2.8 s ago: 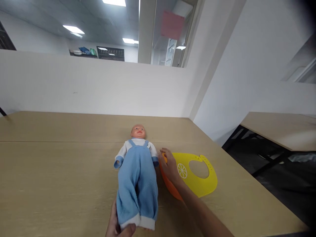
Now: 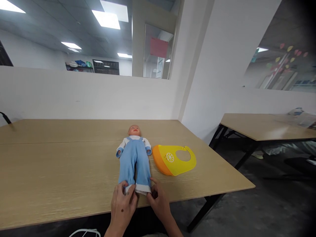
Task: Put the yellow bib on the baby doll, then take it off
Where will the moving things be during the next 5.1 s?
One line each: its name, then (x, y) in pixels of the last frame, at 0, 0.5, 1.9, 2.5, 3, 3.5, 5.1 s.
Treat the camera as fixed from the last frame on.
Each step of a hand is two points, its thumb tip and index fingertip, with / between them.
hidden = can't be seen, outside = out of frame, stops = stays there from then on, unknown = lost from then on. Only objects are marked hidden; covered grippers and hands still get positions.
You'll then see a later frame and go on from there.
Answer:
yellow bib with orange pocket: (173, 159) (173, 159) (173, 159) (170, 159) (167, 151) (152, 180) (135, 146)
left hand: (131, 190)/(135, 185) (134, 190)/(135, 187) (123, 190)/(121, 181) (124, 189)/(122, 182) (125, 192)/(123, 182) (114, 183)/(117, 174) (127, 135)/(127, 137)
right hand: (150, 192)/(149, 178) (150, 193)/(149, 179) (198, 162)/(200, 162) (183, 155)/(182, 154) (175, 135)/(172, 136) (169, 138)/(158, 139) (144, 131)/(145, 132)

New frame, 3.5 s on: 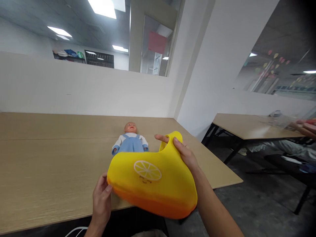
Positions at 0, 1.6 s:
yellow bib with orange pocket: (152, 179) (132, 143)
left hand: (111, 183)/(114, 174) (124, 133)/(124, 134)
right hand: (172, 137)/(160, 138) (141, 128)/(142, 130)

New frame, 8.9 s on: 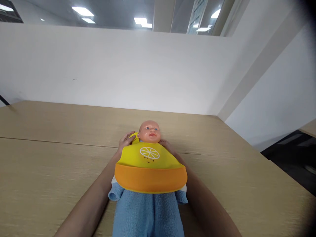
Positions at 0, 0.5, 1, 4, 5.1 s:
left hand: (137, 135)/(134, 131) (137, 136)/(137, 136) (133, 136)/(131, 132) (134, 135)/(138, 140) (137, 140)/(136, 142)

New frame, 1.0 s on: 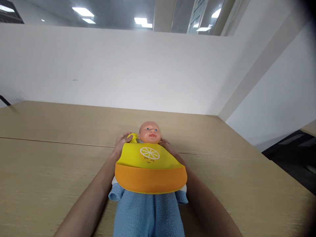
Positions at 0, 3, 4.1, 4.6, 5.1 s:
left hand: (133, 136)/(131, 132) (134, 135)/(138, 140) (137, 140)/(136, 143) (135, 141)/(134, 140) (136, 140)/(135, 139)

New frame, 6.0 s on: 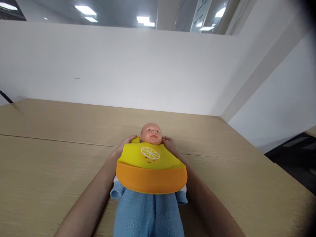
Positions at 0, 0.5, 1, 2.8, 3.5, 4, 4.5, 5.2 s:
yellow bib with orange pocket: (151, 166) (151, 165) (150, 164) (149, 165) (149, 163) (149, 161) (148, 173) (148, 173)
baby doll in blue overalls: (150, 197) (150, 197) (150, 197) (150, 197) (150, 197) (150, 197) (150, 197) (146, 214)
right hand: (160, 142)/(155, 141) (163, 140)/(162, 144) (163, 140)/(161, 144) unknown

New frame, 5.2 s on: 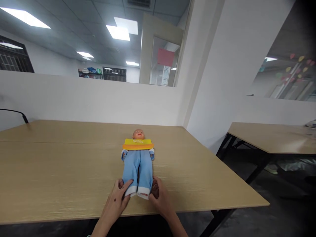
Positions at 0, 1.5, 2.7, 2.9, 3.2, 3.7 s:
left hand: (128, 192)/(133, 180) (128, 191)/(134, 184) (131, 200)/(134, 198) (131, 200)/(134, 200) (124, 195)/(124, 195) (118, 164)/(120, 164)
right hand: (152, 193)/(152, 178) (145, 193)/(143, 186) (152, 196)/(147, 183) (152, 197)/(147, 184) (155, 193)/(157, 175) (160, 166)/(159, 161)

